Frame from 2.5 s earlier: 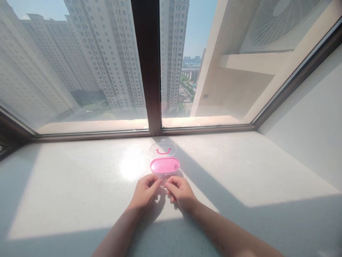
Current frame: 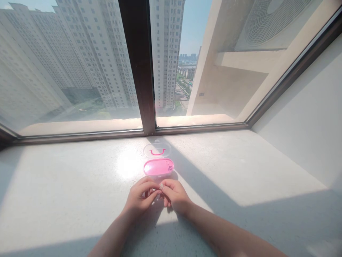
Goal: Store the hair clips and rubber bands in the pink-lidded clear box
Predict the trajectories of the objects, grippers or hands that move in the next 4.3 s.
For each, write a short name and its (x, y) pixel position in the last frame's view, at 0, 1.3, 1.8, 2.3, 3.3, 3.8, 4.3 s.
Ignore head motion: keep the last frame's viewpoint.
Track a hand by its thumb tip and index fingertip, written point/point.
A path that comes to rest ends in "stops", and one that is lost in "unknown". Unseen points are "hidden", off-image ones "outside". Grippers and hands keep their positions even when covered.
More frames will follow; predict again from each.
small silver ring: (161, 187) (157, 187) (148, 164) stops
small silver ring: (162, 186) (159, 186) (156, 190) stops
left hand: (158, 189)/(160, 191) (153, 187)/(154, 192) (147, 163)/(148, 168) (147, 165)/(148, 171) (126, 195)/(127, 194) (125, 203)/(126, 206) (125, 205)/(128, 203)
right hand: (159, 185)/(158, 194) (159, 187)/(157, 190) (157, 191)/(157, 194) (159, 193)/(156, 194) stops

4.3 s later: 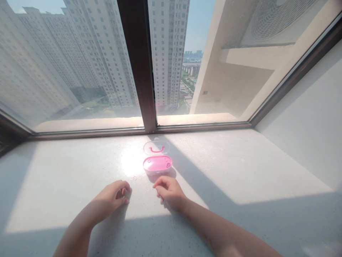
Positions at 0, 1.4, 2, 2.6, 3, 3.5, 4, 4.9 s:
small silver ring: (135, 178) (135, 178) (133, 176) (154, 186) (153, 187) (154, 184) stops
left hand: (126, 197)/(128, 196) (135, 175)/(135, 170) (134, 176)/(133, 180) (157, 188)/(154, 185) (154, 188)/(153, 194) (155, 185)/(154, 189) (155, 182)/(152, 186) (158, 183)/(154, 188)
right hand: (158, 190)/(155, 190) (151, 192)/(150, 197) (151, 192)/(150, 194) (156, 187)/(157, 190) (156, 187)/(157, 190) (155, 186)/(156, 189) (155, 185)/(157, 188) (156, 186)/(159, 187)

